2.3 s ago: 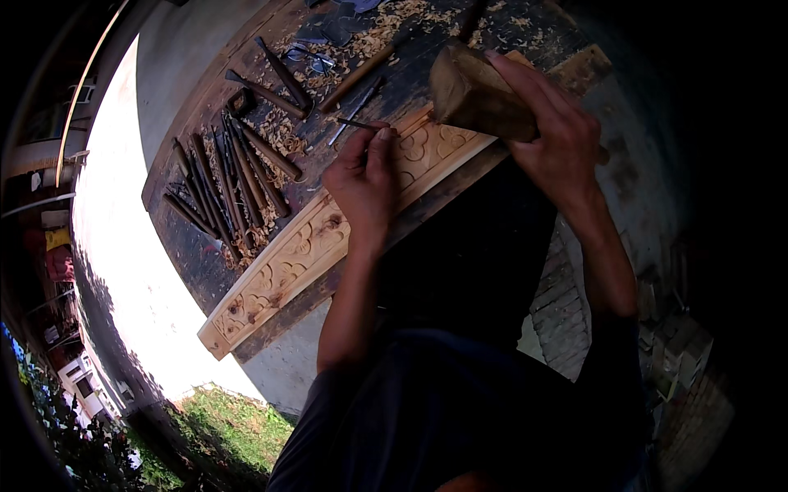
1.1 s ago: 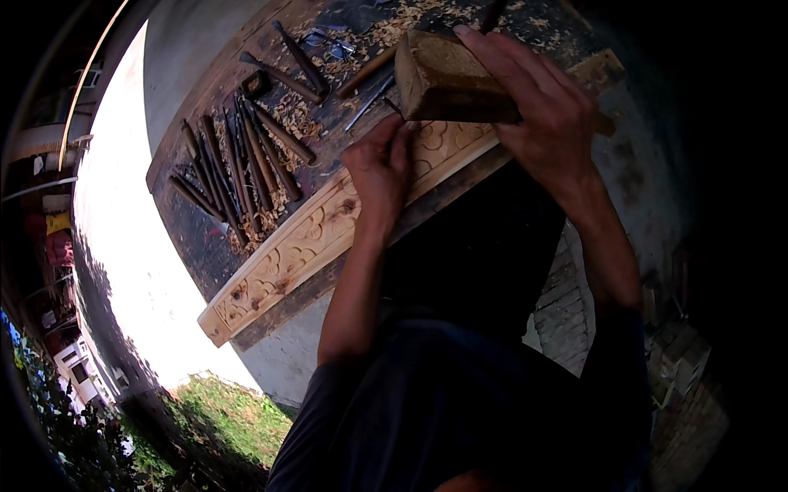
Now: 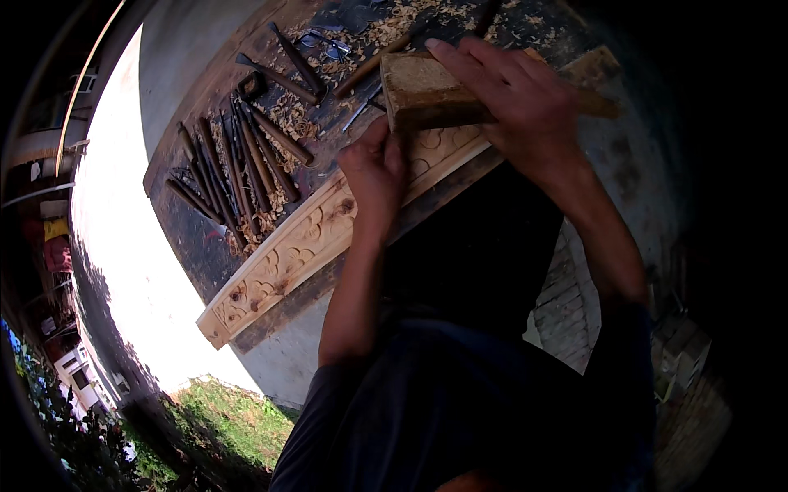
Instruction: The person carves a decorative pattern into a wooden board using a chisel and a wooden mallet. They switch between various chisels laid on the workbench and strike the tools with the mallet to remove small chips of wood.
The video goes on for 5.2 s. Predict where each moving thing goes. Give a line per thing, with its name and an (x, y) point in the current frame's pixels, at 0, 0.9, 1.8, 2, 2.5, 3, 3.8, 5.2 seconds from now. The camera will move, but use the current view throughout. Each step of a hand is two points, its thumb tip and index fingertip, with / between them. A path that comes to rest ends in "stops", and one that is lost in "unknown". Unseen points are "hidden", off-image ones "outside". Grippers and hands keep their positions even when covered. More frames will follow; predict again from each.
wooden mallet: (462, 91) (470, 74) (485, 78) (485, 71) (483, 77) (489, 91) (483, 87) (488, 81)
small thin metal chisel: (382, 109) (391, 103) (403, 102) (405, 104) (402, 105) (418, 117) (398, 103) (405, 104)
left hand: (403, 133)/(402, 127) (405, 120)/(406, 116) (410, 123)/(408, 114) (411, 123)/(409, 115) (408, 121)/(406, 111) (419, 120)/(414, 112) (411, 125)/(406, 117) (412, 119)/(407, 110)
right hand: (479, 82)/(435, 45) (473, 86)/(450, 26) (489, 90)/(472, 33) (481, 87)/(478, 23) (482, 90)/(470, 30) (502, 101)/(478, 44) (500, 92)/(470, 38) (488, 93)/(483, 36)

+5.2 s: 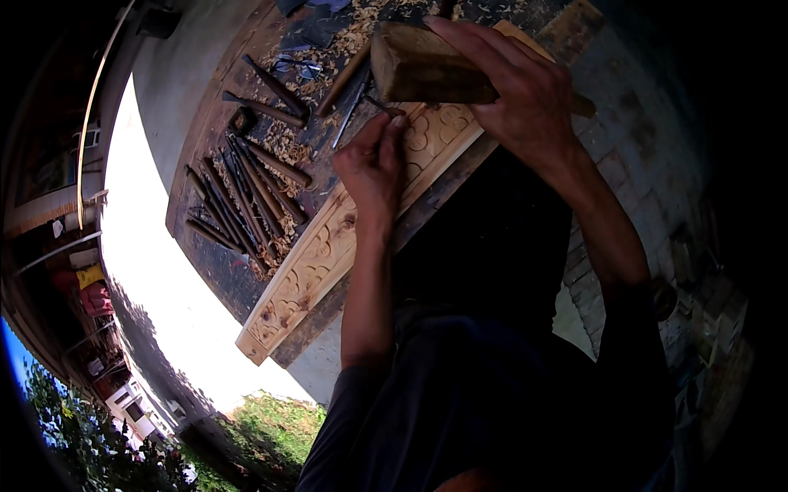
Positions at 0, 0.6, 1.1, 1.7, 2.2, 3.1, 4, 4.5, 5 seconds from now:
wooden mallet: (451, 69) (458, 73) (617, 86) (615, 148) (566, 140) (492, 151) (547, 161) (579, 129) (519, 111)
small thin metal chisel: (384, 108) (397, 111) (443, 159) (456, 167) (454, 160) (456, 147) (461, 153) (461, 132) (464, 139)
left hand: (395, 122)/(388, 114) (404, 127)/(395, 118) (422, 166)/(424, 139) (440, 174)/(432, 143) (431, 174)/(430, 141) (448, 159)/(434, 130) (453, 160)/(446, 139) (450, 142)/(445, 128) (454, 144)/(446, 128)
right hand: (459, 79)/(427, 25) (476, 79)/(440, 29) (603, 66)/(593, 56) (630, 154)/(601, 125) (577, 153)/(553, 123) (499, 136)/(498, 80) (533, 138)/(553, 90) (546, 119)/(568, 62) (518, 114)/(513, 50)

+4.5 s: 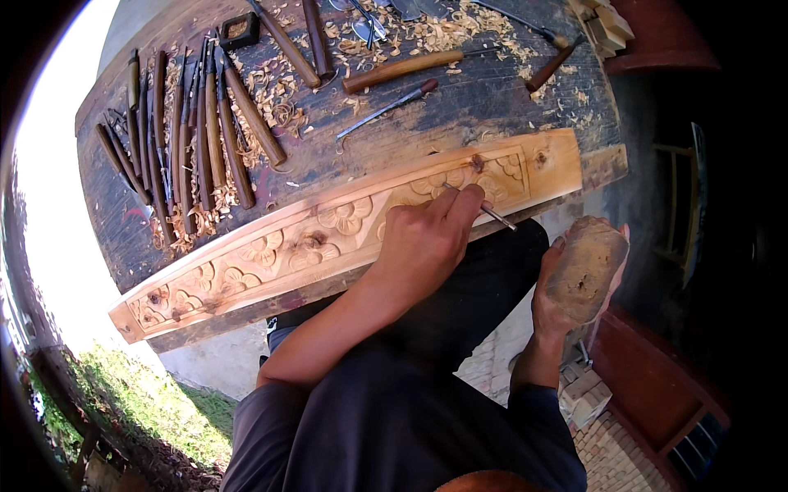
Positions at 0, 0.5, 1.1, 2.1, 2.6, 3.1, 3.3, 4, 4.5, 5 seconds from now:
wooden mallet: (584, 271) (554, 231) (561, 241) (560, 248) (546, 231) (552, 238) (553, 228) (575, 212) (542, 204) (568, 193)
small thin metal chisel: (485, 208) (485, 217) (484, 216) (486, 222) (444, 146) (446, 133) (453, 137) (463, 153) (469, 174) (463, 145)
left hand: (466, 207)/(474, 194) (470, 213)/(476, 197) (471, 211)/(477, 202) (477, 216)/(475, 201) (443, 168)/(449, 161) (446, 160)/(446, 154) (448, 165)/(448, 156) (449, 170)/(454, 163) (452, 176)/(460, 169) (453, 165)/(456, 159)
right hand: (559, 241)/(614, 225) (543, 226)/(594, 193) (547, 236)/(593, 211) (535, 236)/(588, 218) (529, 249)/(576, 212) (534, 253)/(585, 224) (534, 249)/(587, 213) (550, 221)/(619, 199) (540, 215)/(585, 178) (557, 207)/(617, 178)

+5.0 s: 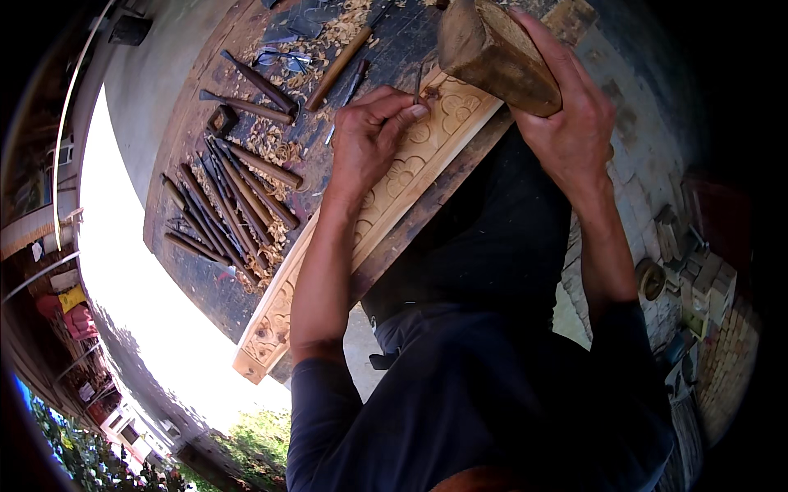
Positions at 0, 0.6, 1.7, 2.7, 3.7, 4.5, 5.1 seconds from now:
wooden mallet: (502, 59) (493, 60) (435, 69) (418, 113) (427, 121) (424, 96) (416, 102)
small thin metal chisel: (417, 89) (409, 87) (364, 137) hidden hidden hidden hidden
left hand: (420, 109)/(422, 103) (417, 109)/(419, 101) (384, 138)/(381, 131) (400, 148)/(396, 151) (398, 150)/(395, 140) (384, 136)/(384, 131) (383, 149)/(381, 144)
right hand: (514, 79)/(519, 10) (509, 80)/(508, 16) (471, 76)/(425, 9) (452, 83)/(377, 59) (464, 89)/(395, 62) (448, 81)/(378, 52) (442, 86)/(365, 63)

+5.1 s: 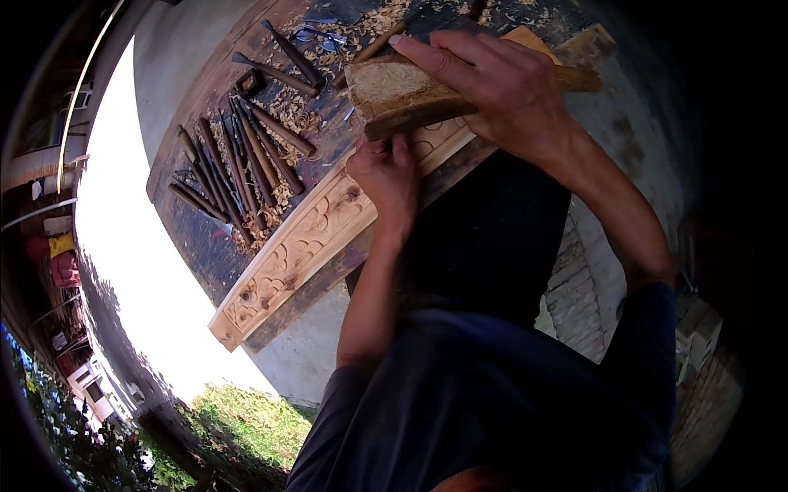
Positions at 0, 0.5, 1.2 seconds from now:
right hand: (459, 84)/(395, 48) (456, 73)/(378, 53) (446, 82)/(382, 45)

